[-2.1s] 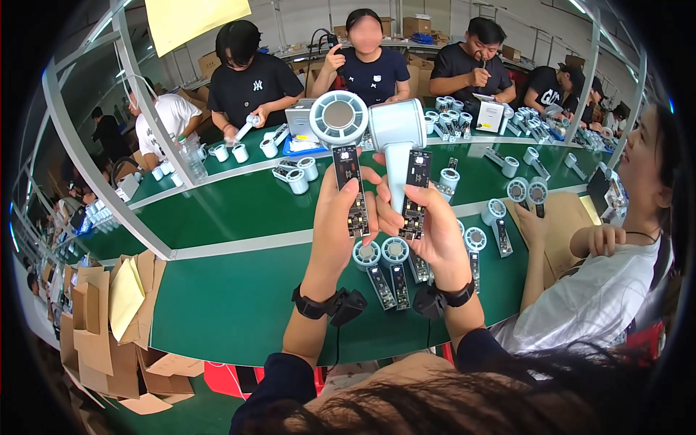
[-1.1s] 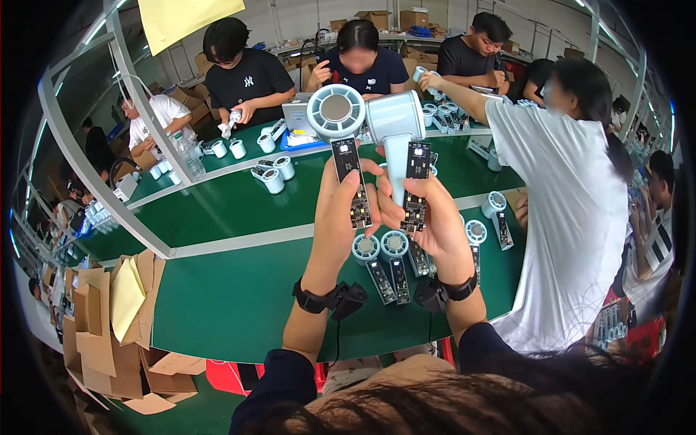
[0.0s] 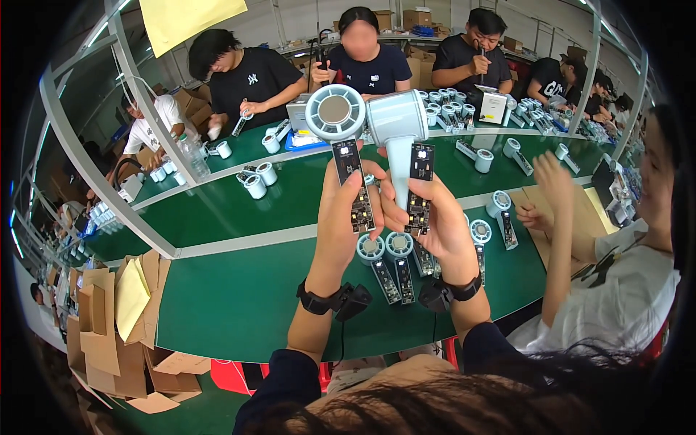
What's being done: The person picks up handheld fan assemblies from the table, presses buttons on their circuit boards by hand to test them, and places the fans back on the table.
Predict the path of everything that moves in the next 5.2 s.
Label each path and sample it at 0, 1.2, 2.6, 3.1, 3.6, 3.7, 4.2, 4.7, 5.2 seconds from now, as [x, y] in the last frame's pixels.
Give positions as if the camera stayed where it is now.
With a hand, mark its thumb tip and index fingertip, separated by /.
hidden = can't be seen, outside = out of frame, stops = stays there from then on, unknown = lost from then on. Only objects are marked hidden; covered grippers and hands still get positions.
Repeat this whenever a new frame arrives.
light blue handheld fan assembly: [343, 147] [351, 157] [331, 270] [343, 264] stops
light blue handheld fan assembly: [402, 150] [426, 148] [481, 231] [477, 242] stops
light blue handheld fan assembly: hidden hidden [292, 219] [292, 219] [256, 217] [249, 220] [225, 227] [234, 193] [276, 158]
light blue handheld fan assembly: hidden hidden [328, 203] [328, 203] [307, 202] [305, 201] [338, 174] [397, 181] [413, 161]
left hand: [350, 170]/[362, 145] [357, 179]/[370, 150] [328, 270]/[333, 274] [306, 202]/[305, 219] [299, 206]/[293, 211] [299, 208]/[291, 214] [257, 195]/[260, 201] [265, 162]/[266, 153] [298, 162]/[289, 147]
right hand: [416, 177]/[382, 154] [441, 174]/[401, 154] [476, 250]/[486, 247] [403, 209]/[409, 202] [331, 193]/[312, 181] [332, 193]/[317, 183] [343, 170]/[346, 178] [446, 147]/[428, 148] [482, 146]/[463, 130]

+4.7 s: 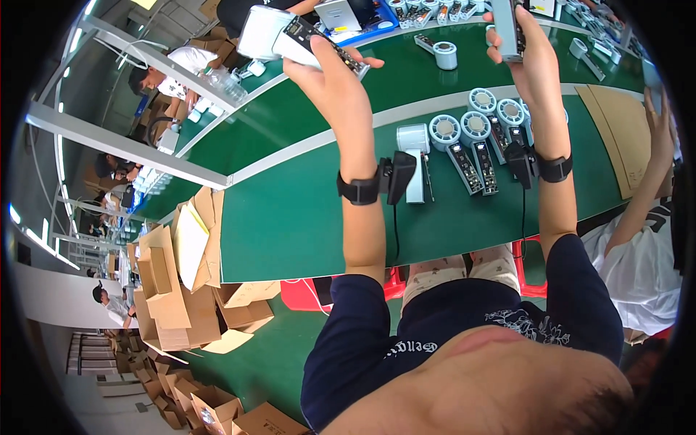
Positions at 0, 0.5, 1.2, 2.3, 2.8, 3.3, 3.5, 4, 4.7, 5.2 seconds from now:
light blue handheld fan assembly: [296, 41] [333, 17] [355, 10] [362, 10] [356, 11] [349, 14] [354, 10] [359, 14] [369, 19] [431, 128]
light blue handheld fan assembly: [507, 22] outside outside outside outside outside outside [481, 2] [477, 12] [568, 119]
left hand: [319, 35]/[316, 31] [362, 26]/[344, 16] [387, 21]/[373, 6] [401, 22]/[364, 2] [395, 21]/[385, 8] [391, 21]/[358, 4] [396, 19]/[363, 3] [406, 22]/[389, 8] [390, 22]/[371, 10] [456, 161]/[425, 131]
right hand: [527, 14]/[508, 12] [567, 16]/outside [518, 18]/[493, 4] [520, 45]/outside [524, 48]/outside [533, 39]/outside [545, 47]/outside [487, 17]/[447, 15] [496, 31]/[458, 21] unknown

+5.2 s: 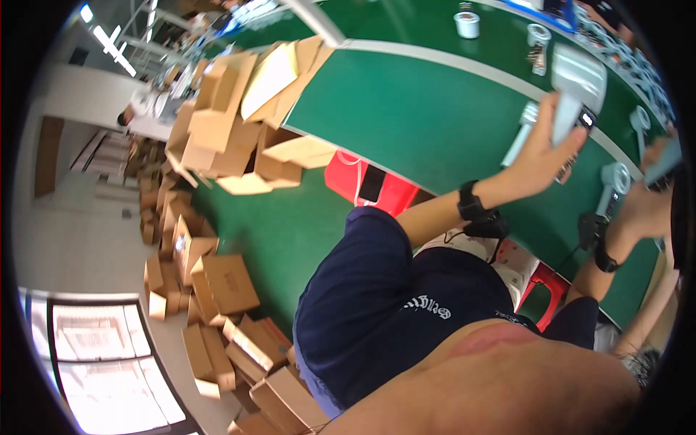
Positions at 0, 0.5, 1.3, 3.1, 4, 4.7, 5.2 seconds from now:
light blue handheld fan assembly: [574, 100] [562, 149] [554, 123] [547, 166] stops
light blue handheld fan assembly: [655, 161] [657, 234] [577, 154] [589, 184] stops
light blue handheld fan assembly: [467, 22] [467, 22] [467, 22] outside [481, 114] [438, 91] hidden
light blue handheld fan assembly: [538, 46] [538, 46] [538, 46] [538, 46] [538, 46] [472, 100] hidden
left hand: [580, 134]/[568, 99] [572, 175]/[566, 151] [564, 162]/[557, 151] [439, 6]/[430, 5] [493, 149]/[503, 127] [444, 131]/[450, 131] outside/[579, 4]

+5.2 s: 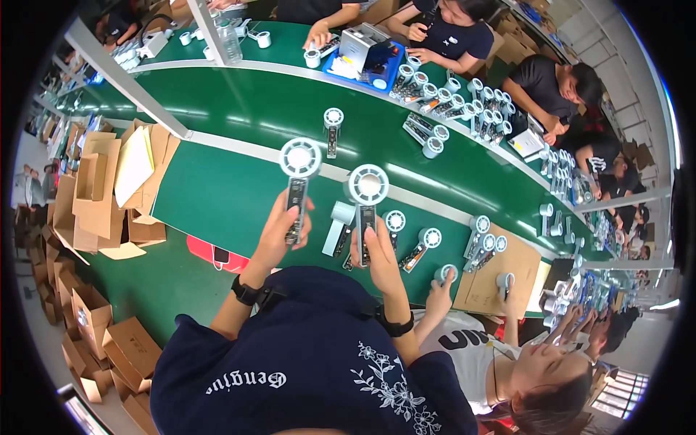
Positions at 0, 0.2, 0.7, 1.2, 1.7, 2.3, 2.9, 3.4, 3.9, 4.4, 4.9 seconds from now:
light blue handheld fan assembly: [298, 179] [336, 179] [354, 184] [319, 195] [305, 197] [307, 189] [306, 190] [306, 194] [310, 181] [308, 194] [321, 208]
light blue handheld fan assembly: [368, 204] [388, 206] [397, 205] [372, 203] [358, 203] [355, 200] [354, 200] [353, 203] [382, 196] [386, 244] [376, 258]
left hand: [293, 205]/[306, 199] [326, 210]/[338, 199] [347, 219]/[354, 194] [315, 231]/[318, 198] [303, 232]/[307, 201] [308, 223]/[314, 198] [305, 226]/[311, 199] [304, 223]/[310, 199] [307, 198]/[312, 186] [307, 200]/[308, 199] [323, 210]/[326, 210]
right hand: [369, 230]/[358, 228] [385, 235]/[372, 228] [393, 238]/[381, 223] [363, 239]/[351, 230] [346, 239]/[339, 215] [351, 232]/[343, 211] [349, 232]/[341, 211] [351, 228]/[342, 215] [382, 213]/[372, 213] [389, 249]/[383, 257] [379, 261]/[374, 266]

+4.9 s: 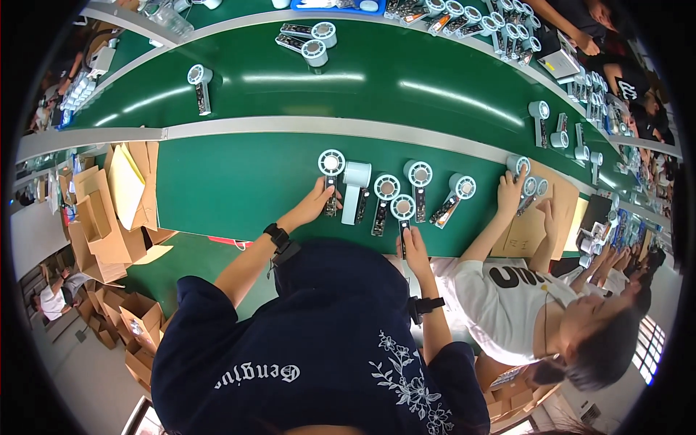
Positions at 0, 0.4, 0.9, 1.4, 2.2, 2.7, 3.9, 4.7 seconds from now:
light blue handheld fan assembly: [201, 86] [201, 86] [183, 77] [212, 75] [337, 84] [300, 124] [193, 292] [273, 309]
light blue handheld fan assembly: [539, 120] [539, 120] [539, 120] [539, 120] [490, 78] [406, 132] [310, 212] [373, 220]
left hand: [332, 185]/[336, 180] [325, 182]/[323, 181] [192, 91]/[179, 94] [210, 86]/[215, 87] [318, 107]/[330, 105] [300, 160]/[318, 139] [232, 285]/[237, 251] [300, 299]/[296, 262]
right hand: [406, 230]/[401, 235] [406, 218]/[404, 214] [442, 213]/[439, 211] [518, 128]/[521, 132] [496, 91]/[491, 94] [419, 162]/[393, 156] [323, 281]/[302, 248] [386, 289]/[365, 256]

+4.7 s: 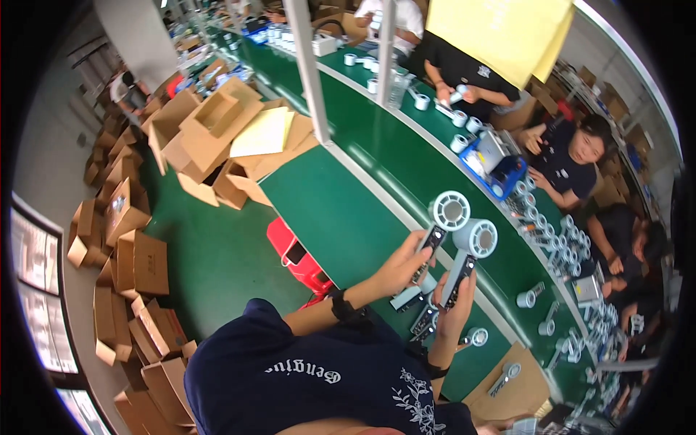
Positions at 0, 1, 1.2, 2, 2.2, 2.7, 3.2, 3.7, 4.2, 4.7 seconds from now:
light blue handheld fan assembly: [444, 225] [455, 236] [452, 233] [433, 231] [429, 230] [424, 229] [408, 213] [402, 222] [403, 241] [405, 238]
light blue handheld fan assembly: [470, 253] [474, 267] [472, 263] [454, 261] [463, 274] [484, 288] [488, 309] [480, 312] [468, 311] [464, 311]
left hand: [427, 250]/[435, 236] [450, 248]/[457, 243] [446, 244]/[453, 240] [429, 239]/[434, 244] [425, 238]/[430, 243] [421, 237]/[428, 239] [407, 221]/[407, 222] [400, 225]/[401, 231] [402, 243]/[396, 244] [486, 203]/[496, 205]
right hand: [468, 278]/[462, 261] [472, 280]/[471, 266] [470, 276]/[468, 263] [460, 271]/[451, 266] [464, 281]/[457, 276] [482, 295]/[477, 288] [491, 315]/[480, 312] [484, 312]/[473, 310] [475, 307]/[469, 308] [510, 260]/[521, 263]

